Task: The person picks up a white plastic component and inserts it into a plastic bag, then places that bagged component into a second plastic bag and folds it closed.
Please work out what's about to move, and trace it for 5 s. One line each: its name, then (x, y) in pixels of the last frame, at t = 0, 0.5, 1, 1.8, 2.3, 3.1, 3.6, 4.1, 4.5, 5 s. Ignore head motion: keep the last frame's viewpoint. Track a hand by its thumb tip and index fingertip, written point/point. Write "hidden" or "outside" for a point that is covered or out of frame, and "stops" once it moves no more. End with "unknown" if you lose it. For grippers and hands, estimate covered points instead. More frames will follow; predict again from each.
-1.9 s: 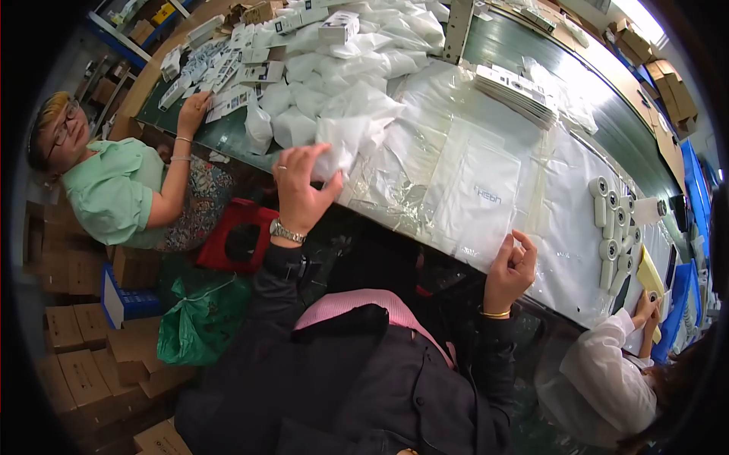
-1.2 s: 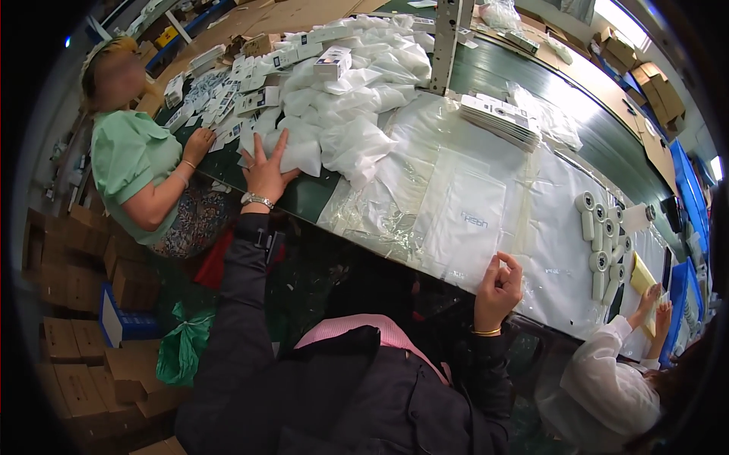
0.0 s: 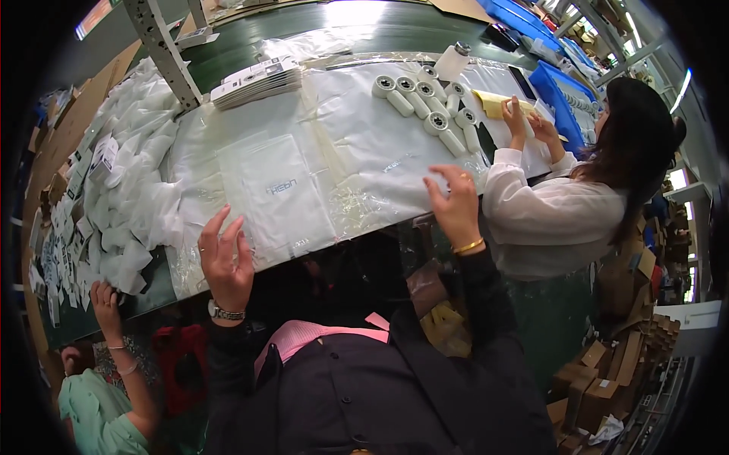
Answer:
white plastic mini fan: (444, 132) (418, 137) (377, 118) (377, 118) (356, 182) (323, 218) (329, 217) (329, 236) (325, 245) (310, 229)
white plastic mini fan: (392, 94) (392, 94) (391, 92) (381, 133) stops
white plastic mini fan: (412, 96) (412, 96) (411, 93) (403, 125) stops
left hand: (234, 237)/(235, 218) (238, 238)/(238, 222) (239, 240)/(238, 227) (241, 238)/(241, 225) (245, 235)/(243, 225) (292, 241)/(287, 229) (289, 235)/(286, 234) (287, 230)/(284, 229) (283, 229)/(281, 227) (289, 237)/(289, 232)
right hand: (427, 180)/(433, 168) (421, 156)/(430, 140) (400, 108)/(410, 99) (376, 154)/(381, 136) (339, 212)/(337, 182) (324, 254)/(319, 224) (327, 251)/(333, 220) (331, 267)/(334, 236) (325, 277)/(327, 242) (306, 262)/(306, 211)

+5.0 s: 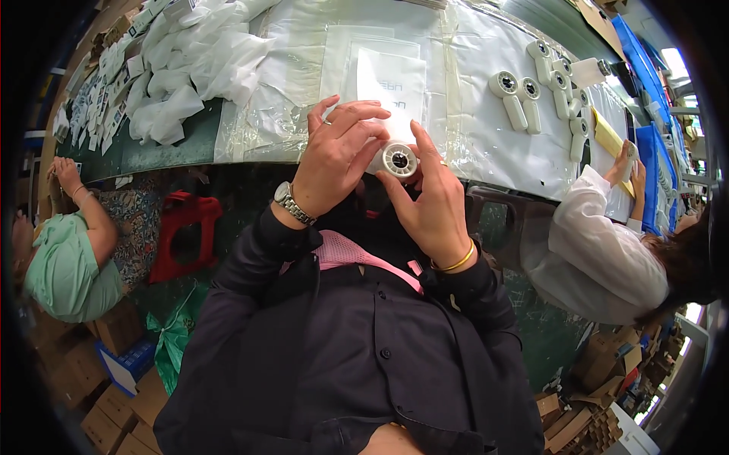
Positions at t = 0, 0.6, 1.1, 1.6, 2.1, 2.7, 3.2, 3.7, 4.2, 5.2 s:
white plastic mini fan: (394, 146) (387, 131) (384, 129) (386, 90) (397, 86) (377, 86) (377, 87) (388, 87) (395, 92) (396, 90)
frosted plastic bag with logo: (388, 99) (383, 96) (383, 97) (388, 99) (397, 99) (374, 101) (374, 100) (385, 98) (395, 103) (398, 102)
left hand: (379, 142)/(384, 137) (370, 145)/(373, 136) (384, 165)/(392, 123) (370, 124)/(363, 90) (356, 140)/(347, 138) (355, 147)/(341, 131) (341, 141)/(326, 145) (343, 147)/(342, 152) (351, 164)/(349, 160) (360, 173)/(355, 159)
right hand: (385, 176)/(414, 124) (393, 166)/(416, 131) (404, 167)/(418, 162) (408, 167)/(416, 170) (429, 160)/(431, 171) (421, 165)/(424, 180) (412, 166)/(418, 176) (422, 169)/(426, 166) (412, 175)/(413, 166) (411, 175)/(410, 164)

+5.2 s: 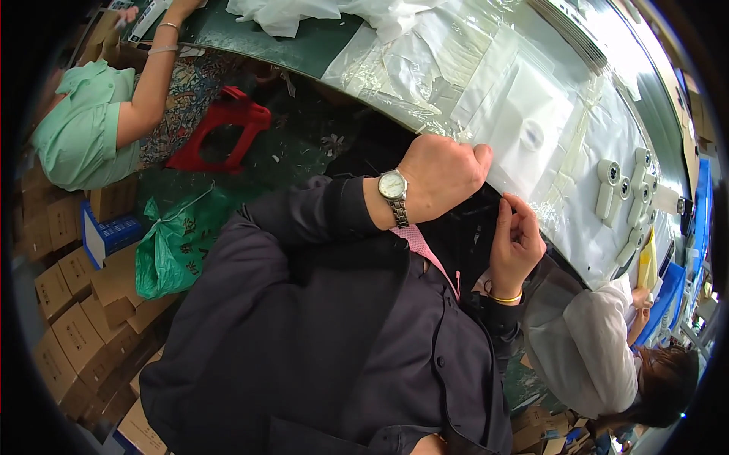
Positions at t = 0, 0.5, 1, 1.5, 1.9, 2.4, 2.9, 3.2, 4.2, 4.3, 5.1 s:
white plastic mini fan: (535, 123) (540, 124) (548, 131) (546, 134) (544, 132) (548, 140) (529, 138) (537, 142) (534, 139) (536, 141) (528, 141)
frosted plastic bag with logo: (527, 132) (532, 133) (541, 136) (541, 137) (539, 134) (546, 146) (522, 146) (531, 151) (535, 144) (538, 143) (535, 134)
left hand: (460, 174)/(464, 159) (464, 171)/(466, 156) (483, 151)/(471, 157) (481, 152)/(472, 163) (479, 151)/(470, 162) (474, 143)/(467, 153) (446, 148)/(447, 141) (451, 171)/(473, 161) (469, 154)/(490, 153) (475, 151)/(490, 148) (495, 121)/(484, 113)
right hand: (503, 203)/(508, 193) (503, 203)/(508, 195) (496, 188)/(503, 180) (479, 170)/(489, 164) (476, 168)/(486, 167) (560, 215)/(558, 211) (535, 216)/(546, 210) (507, 203)/(515, 192) (511, 190)/(514, 177) (512, 185)/(516, 175) (519, 152)/(523, 171)

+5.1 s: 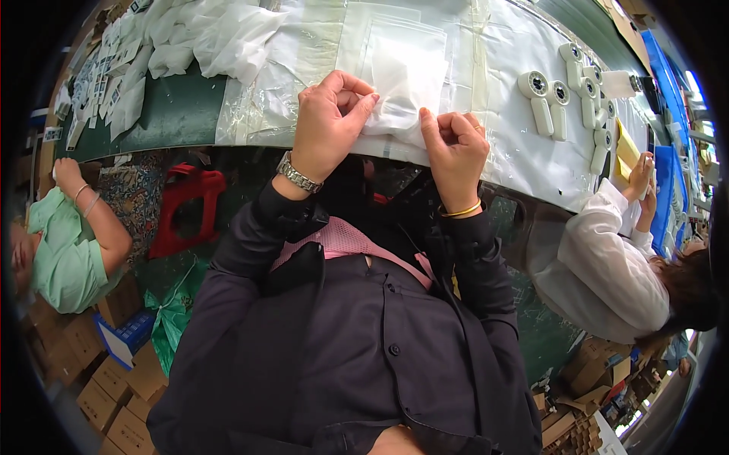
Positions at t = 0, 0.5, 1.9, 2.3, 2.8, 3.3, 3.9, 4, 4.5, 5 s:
white plastic mini fan: (401, 102) (403, 102) (171, 98) stops
white plastic mini fan: (536, 99) (536, 99) (536, 99) (520, 101) (517, 123) (428, 142) (407, 166) (405, 169) (411, 144) (404, 134)
frosted plastic bag with logo: (406, 91) (404, 89) (171, 98) stops
left hand: (378, 98)/(367, 97) (408, 135)/(412, 90) (235, 84)/(210, 77) (378, 143)/(383, 118) (384, 145)/(389, 124) (385, 141)/(390, 127) (383, 120)/(382, 115) (384, 120)/(385, 115) (393, 136)/(402, 127) (376, 151)/(389, 112)
right hand: (420, 114)/(434, 130) (435, 110)/(449, 99) (491, 103)/(506, 92) (507, 92)/(533, 83) (495, 129)/(513, 114) (421, 178)/(433, 142) (420, 205)/(412, 173) (417, 209)/(408, 177) (404, 179)/(423, 124) (397, 166)/(422, 122)

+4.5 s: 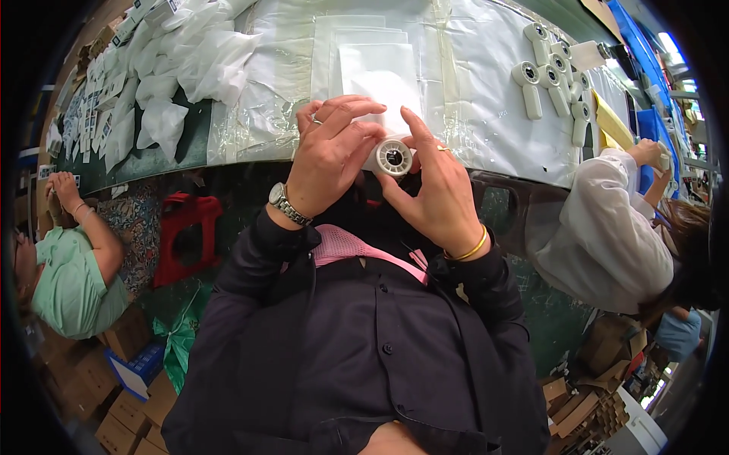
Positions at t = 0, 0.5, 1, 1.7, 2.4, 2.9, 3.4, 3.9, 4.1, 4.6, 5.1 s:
white plastic mini fan: (390, 142) (383, 133) (385, 117) (386, 111) (386, 77) (388, 81) (387, 91) (385, 93) (387, 93) (385, 96) (383, 97)
frosted plastic bag with logo: (379, 96) (373, 96) (373, 91) (377, 86) (387, 91) (391, 98) (390, 107) stops
left hand: (372, 137)/(379, 127) (359, 154)/(365, 114) (377, 151)/(386, 107) (382, 143)/(389, 97) (361, 137)/(364, 95) (361, 157)/(348, 140) (362, 167)/(359, 182) (361, 156)/(365, 170) stops
right hand: (388, 176)/(398, 121) (381, 165)/(398, 120) (401, 158)/(412, 130) (411, 136)/(427, 107) (421, 150)/(432, 128) (427, 155)/(435, 136) (428, 163)/(430, 151) (379, 170)/(383, 163) (371, 171)/(376, 162) (369, 176)/(378, 170) (372, 176)/(385, 165)

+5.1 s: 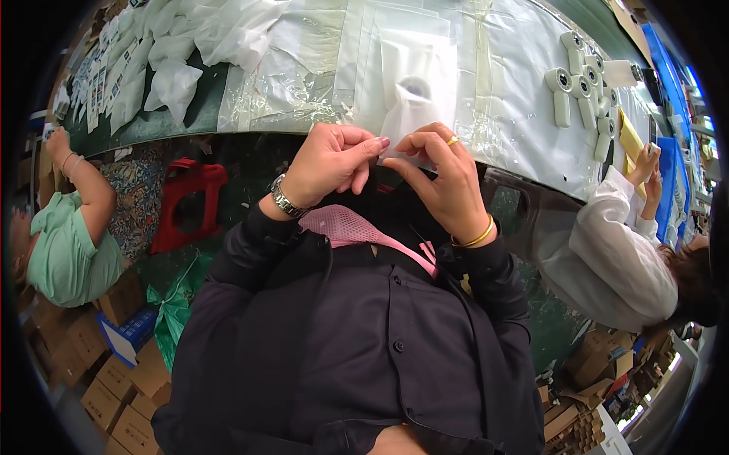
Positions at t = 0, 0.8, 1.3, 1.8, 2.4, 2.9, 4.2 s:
white plastic mini fan: (416, 80) (403, 84) (405, 85) (406, 87) (407, 91) (403, 83) (175, 60)
frosted plastic bag with logo: (417, 92) (400, 107) (403, 107) (414, 83) (414, 83) (405, 72) (175, 60)
left hand: (384, 141)/(385, 157) (349, 139)/(350, 153) (345, 139)/(364, 121) (376, 115)/(373, 109) (381, 87)/(363, 99) (412, 110)/(399, 80) (193, 78)/(175, 53)
right hand: (393, 160)/(408, 150) (522, 158)/(524, 153) (438, 159)/(430, 147) (433, 125)/(436, 123) (424, 102)/(433, 116) (432, 98)/(447, 86) (438, 105)/(439, 98)

